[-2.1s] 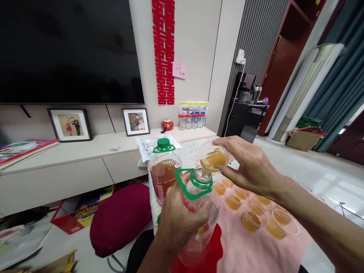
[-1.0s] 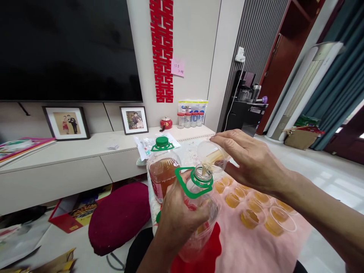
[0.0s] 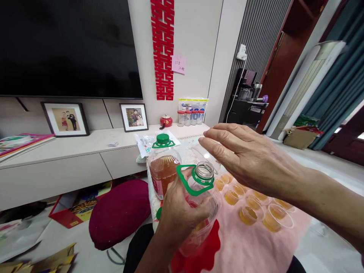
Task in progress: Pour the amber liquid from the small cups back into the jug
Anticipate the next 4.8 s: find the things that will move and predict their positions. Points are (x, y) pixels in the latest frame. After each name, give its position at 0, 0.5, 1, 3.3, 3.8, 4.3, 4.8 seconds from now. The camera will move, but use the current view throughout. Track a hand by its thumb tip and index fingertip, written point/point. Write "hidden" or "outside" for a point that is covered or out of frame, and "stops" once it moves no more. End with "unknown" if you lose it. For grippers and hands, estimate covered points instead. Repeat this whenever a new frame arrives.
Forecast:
small clear plastic cup: (249, 213) (249, 213) (249, 213) (249, 213) (252, 212) (253, 208) (229, 165)
right hand: (219, 151)/(202, 142) (217, 151)/(199, 145) (218, 152)/(199, 146) (253, 233)/(257, 232) (245, 213)/(253, 203) (245, 210)/(250, 197) (223, 173)/(225, 149)

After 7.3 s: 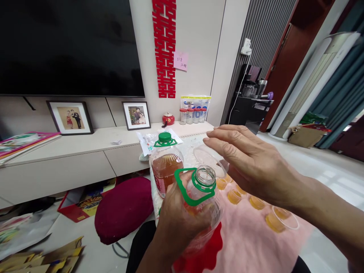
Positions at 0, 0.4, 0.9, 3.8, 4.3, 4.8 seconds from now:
small clear plastic cup: (280, 219) (280, 219) (280, 219) (280, 219) (286, 218) (272, 199)
right hand: (226, 153)/(207, 145) (222, 156)/(199, 150) (221, 157)/(197, 153) (282, 224)/(300, 222) (276, 217)/(286, 215) (259, 203)/(268, 187)

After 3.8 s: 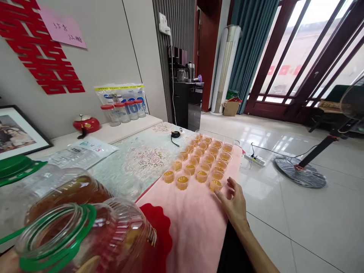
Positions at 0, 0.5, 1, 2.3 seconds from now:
small clear plastic cup: (216, 184) (218, 182) (193, 181) outside
right hand: (217, 188)/(228, 178) (213, 185)/(220, 178) (188, 188)/(194, 168) (102, 179)/(3, 170)

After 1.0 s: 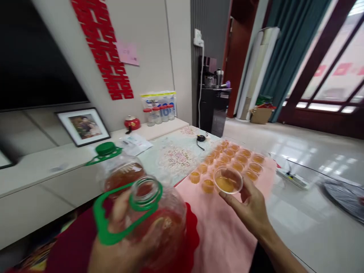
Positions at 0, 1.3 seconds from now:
small clear plastic cup: (228, 183) (137, 166)
right hand: (221, 189)/(227, 171) (169, 163)/(135, 146)

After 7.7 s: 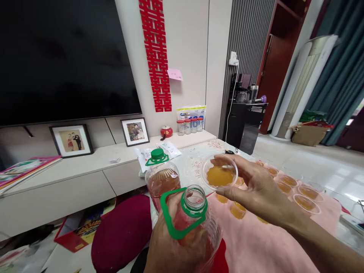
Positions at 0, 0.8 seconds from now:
small clear plastic cup: (220, 174) (207, 175)
left hand: (203, 218)/(198, 199) (200, 223)/(203, 213)
right hand: (218, 185)/(215, 162) (220, 178)/(203, 160)

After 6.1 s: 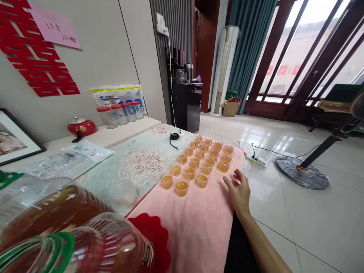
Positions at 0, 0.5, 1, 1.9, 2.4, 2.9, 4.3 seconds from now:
small clear plastic cup: (224, 165) (226, 162) (213, 168) (88, 189) (66, 200) (43, 211) hidden
right hand: (224, 176)/(234, 169) (224, 162)/(226, 161) (204, 174)/(209, 158) (88, 207)/(41, 174) (88, 201)/outside unknown

